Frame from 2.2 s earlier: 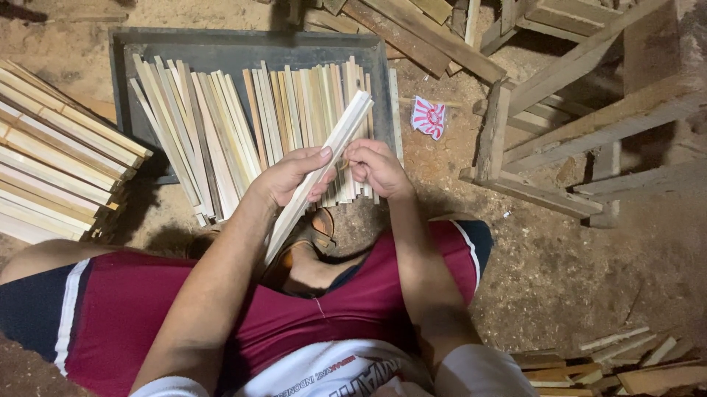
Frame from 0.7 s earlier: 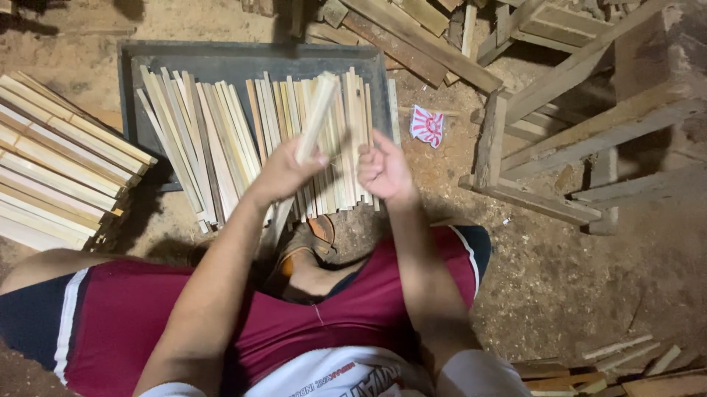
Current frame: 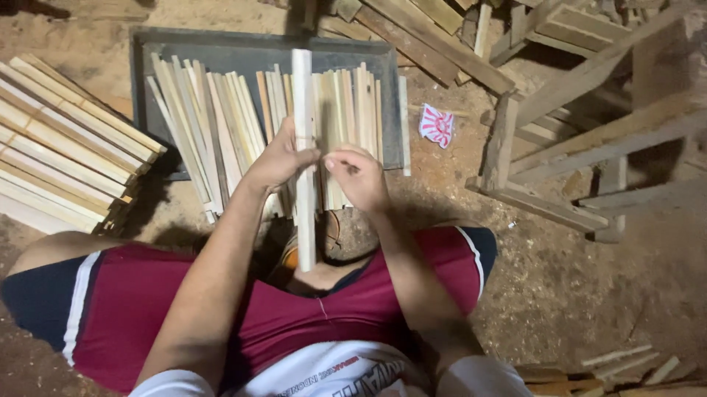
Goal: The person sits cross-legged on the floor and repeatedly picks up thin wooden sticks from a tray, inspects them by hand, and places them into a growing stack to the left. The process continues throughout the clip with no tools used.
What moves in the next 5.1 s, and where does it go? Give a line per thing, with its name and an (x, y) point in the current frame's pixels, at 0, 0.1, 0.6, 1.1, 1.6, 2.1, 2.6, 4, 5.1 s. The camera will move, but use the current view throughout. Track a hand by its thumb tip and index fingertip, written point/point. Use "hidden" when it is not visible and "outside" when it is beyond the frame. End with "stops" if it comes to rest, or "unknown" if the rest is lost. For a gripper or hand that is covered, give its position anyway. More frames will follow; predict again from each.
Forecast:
bundle of pale wooden sticks: (304, 160) (296, 150) (278, 135) (256, 137) (320, 132) (367, 141) (370, 145) (247, 142) (189, 134)
left hand: (315, 154)/(306, 126) (302, 142)/(295, 120) (284, 112)/(287, 127) (210, 87)/(237, 105) (236, 121)/(231, 110) (338, 189)/(338, 188) (340, 194)/(338, 193) (195, 75)/(137, 50) (183, 145)/(170, 143)
right hand: (326, 166)/(328, 151) (305, 199)/(318, 166) (287, 204)/(294, 198) (293, 215)/(297, 199) (408, 136)/(405, 137) (334, 164)/(332, 161) (372, 137)/(371, 136) (288, 219)/(286, 192) (226, 205)/(228, 192)

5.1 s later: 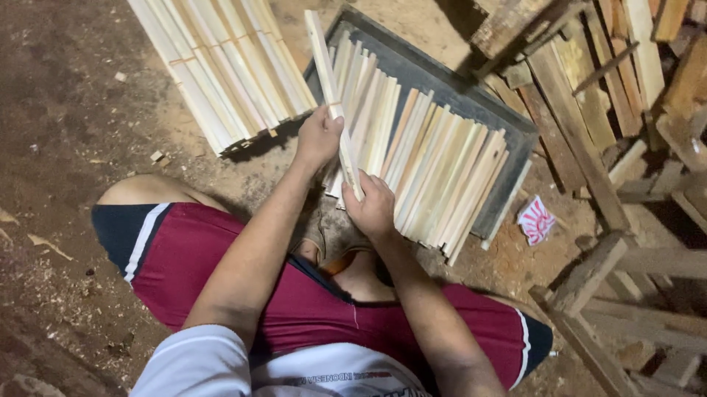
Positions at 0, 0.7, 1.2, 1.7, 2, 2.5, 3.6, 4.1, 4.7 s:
bundle of pale wooden sticks: (335, 105) (270, 51) (271, 44) (280, 52) (280, 52) (280, 52) hidden hidden hidden
second bunch of pale wooden sticks: hidden hidden hidden hidden hidden hidden (344, 120) (318, 124) (325, 132)
left hand: (344, 117)/(331, 107) (267, 86)/(260, 80) (263, 86)/(258, 80) (289, 73)/(289, 65) (386, 152)/(388, 148) (346, 158)/(338, 154) (346, 89)/(353, 82) (324, 96)/(333, 106) (326, 101)/(336, 112)
right hand: (346, 183)/(352, 174) (273, 105)/(278, 89) (270, 105)/(273, 88) (309, 119)/(314, 100) (396, 175)/(406, 172) (364, 187)/(364, 185) (339, 198)/(336, 217) (336, 162)/(342, 174) (340, 164)/(343, 169)

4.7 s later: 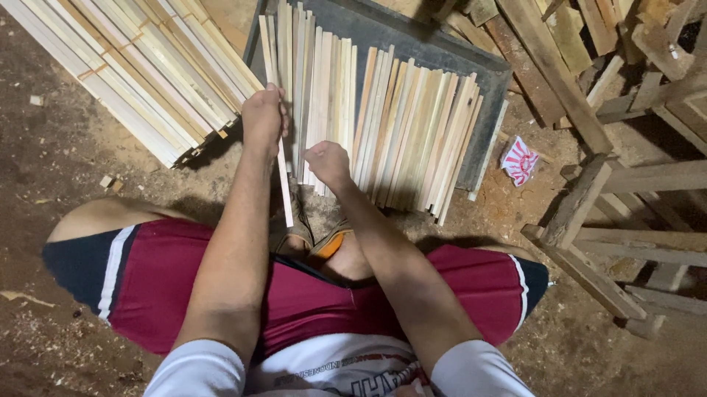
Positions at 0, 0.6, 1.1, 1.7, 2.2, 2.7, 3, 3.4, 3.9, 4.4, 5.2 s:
second bunch of pale wooden sticks: (276, 121) (276, 124) (305, 121) (300, 116) (246, 115) (248, 108) (268, 111) (291, 113) (283, 113) (244, 119) (306, 99)
left hand: (269, 85)/(282, 96) (266, 88)/(282, 96) (294, 88)/(311, 101) (296, 86)/(308, 92) (239, 66)/(250, 75) (246, 70)/(252, 81) (264, 79)/(275, 87) (287, 76)/(300, 94) (276, 72)/(286, 88) (229, 59)/(244, 78) (314, 61)/(311, 81)
right hand: (304, 150)/(310, 153) (306, 146)/(310, 162) (329, 185)/(326, 177) (325, 195)/(320, 191) (290, 149)/(297, 157) (285, 142)/(290, 156) (316, 160)/(318, 157) (332, 195)/(332, 188) (309, 203)/(318, 191) (283, 148)/(302, 148) (333, 180)/(344, 179)

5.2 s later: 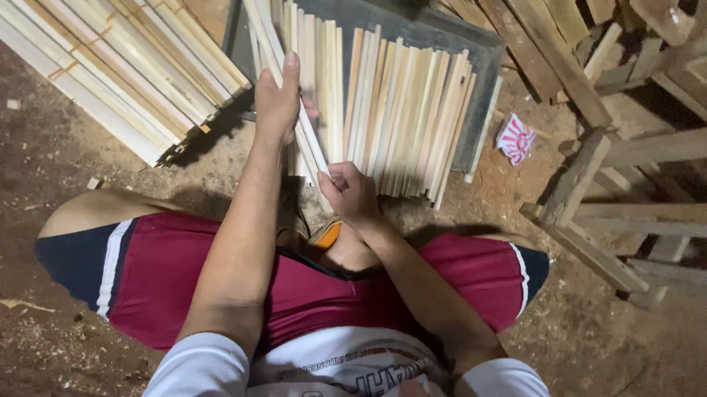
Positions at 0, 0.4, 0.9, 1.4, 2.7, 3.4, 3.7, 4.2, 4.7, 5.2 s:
second bunch of pale wooden sticks: (289, 94) (328, 99) (387, 111) (425, 113) (375, 95) (423, 127) (470, 166) (439, 156) (427, 142) (460, 165)
left hand: (293, 52)/(293, 74) (339, 61)/(336, 78) (409, 68)/(398, 83) (486, 101)/(465, 97) (350, 12)/(346, 46) (376, 77)/(388, 100) (489, 161)/(459, 165) (471, 138)/(461, 145) (449, 129)/(440, 138) (491, 157)/(476, 138)
right hand: (323, 176)/(335, 174) (339, 188)/(345, 162) (464, 182)/(436, 165) (397, 170)/(402, 177) (513, 177)/(470, 145) (479, 153)/(464, 145) (496, 155)/(487, 151) (497, 174)/(494, 172) (453, 182)/(454, 183) (479, 154)/(479, 154)

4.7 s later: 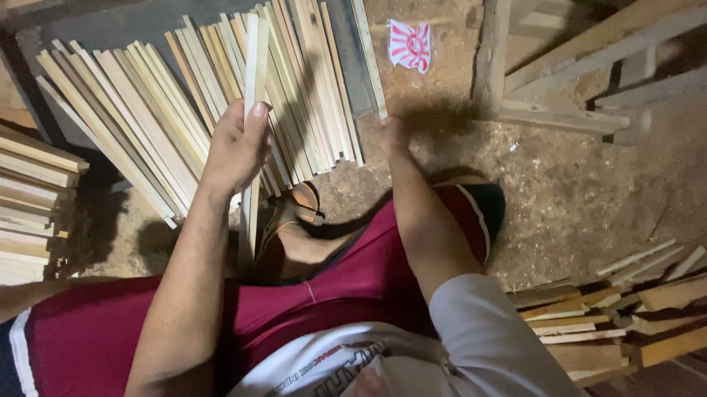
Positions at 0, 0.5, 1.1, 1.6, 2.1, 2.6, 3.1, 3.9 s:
second bunch of pale wooden sticks: (252, 132) (294, 139) (271, 161) (238, 170) (260, 155) (277, 145) (208, 144) (201, 149)
thin rubber band: hidden (329, 108) (309, 150) (259, 148) (300, 153) (294, 148) hidden hidden
left hand: (260, 107)/(271, 116) (308, 118)/(301, 97) (286, 156)/(291, 173) (241, 116)/(251, 131) (281, 159)/(271, 155) (291, 157)/(283, 154) (215, 127)/(192, 113) (179, 113)/(198, 117)
right hand: (378, 122)/(382, 121) (341, 100)/(342, 99) (353, 61)/(346, 87) (274, 163)/(268, 159) (337, 91)/(329, 108) (290, 137)/(283, 135) (244, 212)/(254, 179) (238, 207)/(239, 181)

